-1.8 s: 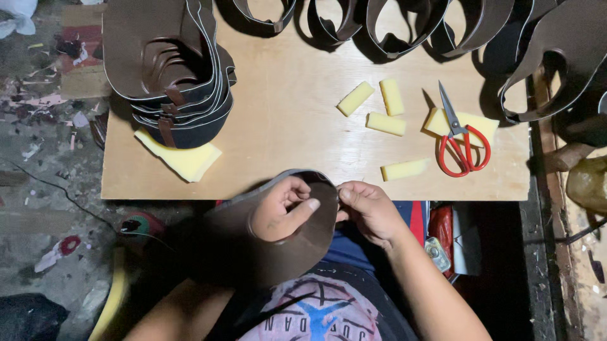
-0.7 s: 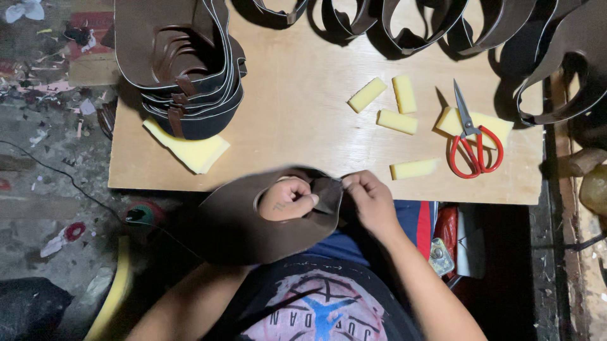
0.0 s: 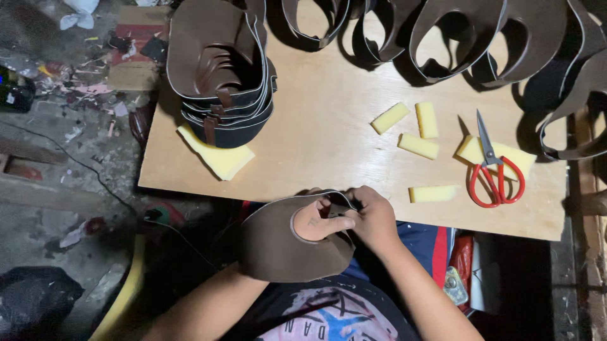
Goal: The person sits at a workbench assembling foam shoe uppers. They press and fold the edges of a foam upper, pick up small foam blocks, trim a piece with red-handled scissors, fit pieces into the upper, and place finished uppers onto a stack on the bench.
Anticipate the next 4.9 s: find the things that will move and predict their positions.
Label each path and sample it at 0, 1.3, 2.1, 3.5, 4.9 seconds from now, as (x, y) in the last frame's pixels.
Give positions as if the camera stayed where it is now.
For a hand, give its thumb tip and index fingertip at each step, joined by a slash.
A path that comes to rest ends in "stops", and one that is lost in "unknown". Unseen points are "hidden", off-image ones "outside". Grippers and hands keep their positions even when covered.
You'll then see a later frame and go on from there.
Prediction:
brown and black shoe upper: (294, 239) (266, 208) (266, 206) (269, 208) (295, 205)
small yellow foam block: (432, 194) (427, 193) (451, 176) (423, 177) (331, 196)
left hand: (347, 225)/(343, 219) (311, 188)/(315, 183) (309, 186)/(311, 184) (316, 185)/(316, 177) (328, 182)/(336, 178)
right hand: (347, 211)/(350, 199) (433, 189)/(442, 186) (445, 195)/(459, 193) (420, 201)/(409, 183) (334, 185)/(341, 183)

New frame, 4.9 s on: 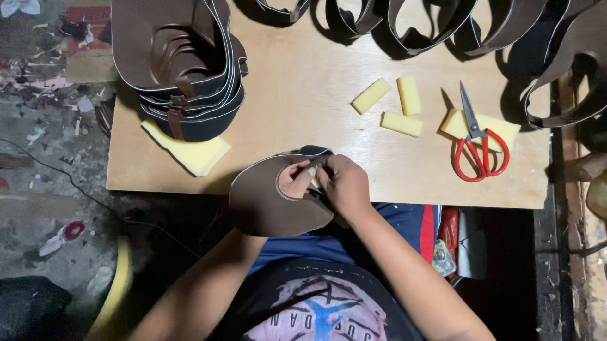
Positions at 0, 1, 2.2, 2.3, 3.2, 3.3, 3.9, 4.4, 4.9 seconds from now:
brown and black shoe upper: (280, 194) (291, 195) (302, 228) (300, 228) (295, 223) (295, 221) (287, 211) (293, 212) (302, 250)
left hand: (312, 168)/(320, 164) (305, 178)/(308, 164) (319, 204)/(332, 196) (319, 205)/(332, 193) (328, 206)/(336, 181) (328, 207)/(337, 183) (323, 207)/(336, 189) (327, 214)/(334, 195) (306, 184)/(303, 182)
right hand: (318, 171)/(326, 168) (313, 182)/(317, 176) (331, 199)/(344, 201) (332, 201)/(343, 200) (332, 194)/(341, 198) (333, 193)/(347, 191) (329, 198)/(339, 182) (333, 192)/(333, 193) (328, 203)/(336, 189)

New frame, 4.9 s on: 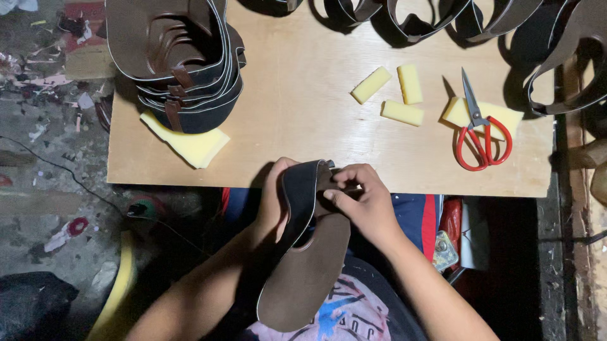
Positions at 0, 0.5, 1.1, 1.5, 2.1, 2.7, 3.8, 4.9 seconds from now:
left hand: (307, 176)/(304, 174) (307, 172)/(308, 173) (304, 170)/(303, 170) (297, 168)/(302, 164) (305, 169)/(311, 164) (303, 176)/(313, 177) (327, 183)/(331, 185) (314, 183)/(326, 185)
right hand: (329, 195)/(336, 180) (333, 193)/(340, 190) (327, 195)/(332, 191) (319, 195)/(337, 183) (325, 192)/(337, 185) (330, 195)/(328, 193) (334, 187)/(341, 187) (328, 194)/(330, 190)

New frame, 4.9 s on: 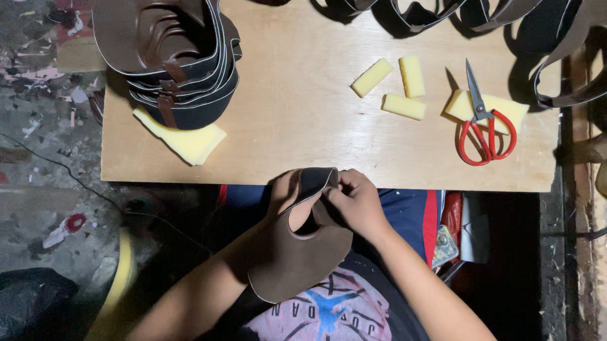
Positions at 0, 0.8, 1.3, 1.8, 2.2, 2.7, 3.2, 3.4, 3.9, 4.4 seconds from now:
brown and black shoe upper: (300, 239) (287, 204) (303, 230) (291, 242) (302, 235) (301, 230) (297, 234) (295, 232) (286, 237) (283, 233)
left hand: (313, 179)/(325, 180) (321, 179)/(332, 170) (321, 182)/(329, 170) (314, 175)/(322, 165) (312, 177)/(319, 166) (314, 178)/(320, 167) (312, 170)/(318, 160) (313, 170)/(318, 160) (316, 174)/(320, 164) (318, 176)/(322, 167)
right hand: (327, 190)/(330, 185) (332, 178)/(345, 177) (343, 176)/(344, 171) (328, 198)/(336, 190) (328, 197)/(335, 187) (327, 195)/(338, 189) (325, 191)/(339, 181) (328, 192)/(334, 188) (320, 196)/(328, 192) (316, 193)/(332, 190)

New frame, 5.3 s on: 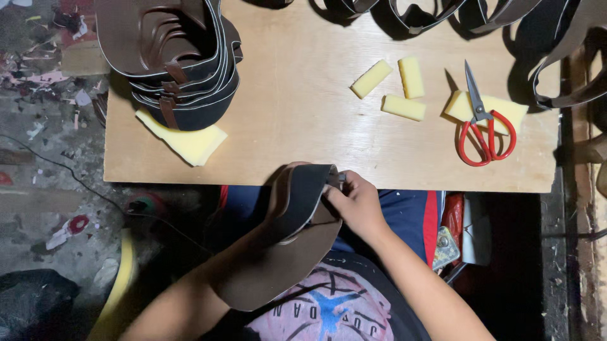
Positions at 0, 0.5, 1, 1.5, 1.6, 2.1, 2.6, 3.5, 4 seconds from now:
brown and black shoe upper: (283, 239) (294, 236) (297, 226) (298, 229) (309, 230) (305, 211) (312, 217) (314, 248) (312, 247)
left hand: (319, 186)/(322, 178) (318, 181)/(319, 173) (320, 191)/(325, 186) (321, 198)/(331, 186) (325, 195)/(334, 182) (328, 199)/(337, 171) (331, 204)/(347, 182) (322, 185)/(333, 180) (300, 184)/(317, 177)
right hand: (328, 189)/(328, 186) (330, 193)/(342, 183) (338, 185)/(341, 177) (337, 191)/(346, 192) (341, 190)/(348, 192) (337, 189)/(333, 188) (337, 191)/(336, 185) (338, 196)/(346, 193) (346, 192)/(345, 185)

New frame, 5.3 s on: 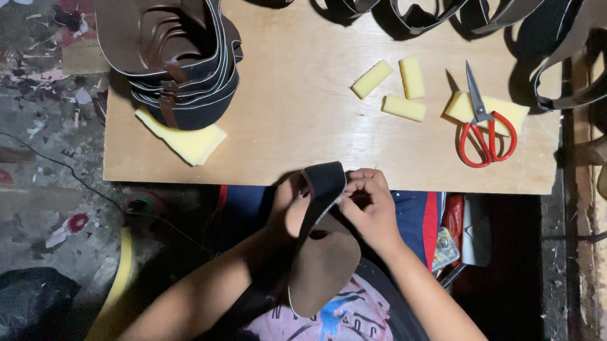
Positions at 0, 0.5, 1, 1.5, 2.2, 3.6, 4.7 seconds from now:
brown and black shoe upper: (319, 242) (372, 242) (447, 229) (461, 188) (453, 210) (426, 218) (317, 221)
left hand: (330, 187)/(334, 181) (342, 180)/(350, 164) (371, 188)/(365, 176) (379, 160)/(367, 163) (373, 180)/(370, 164) (369, 184)/(367, 178) (336, 159)/(343, 160)
right hand: (339, 201)/(348, 194) (357, 196)/(361, 173) (376, 176)/(384, 164) (369, 179)/(375, 166) (393, 172)/(392, 167) (384, 173)/(387, 162) (359, 182)/(363, 169)

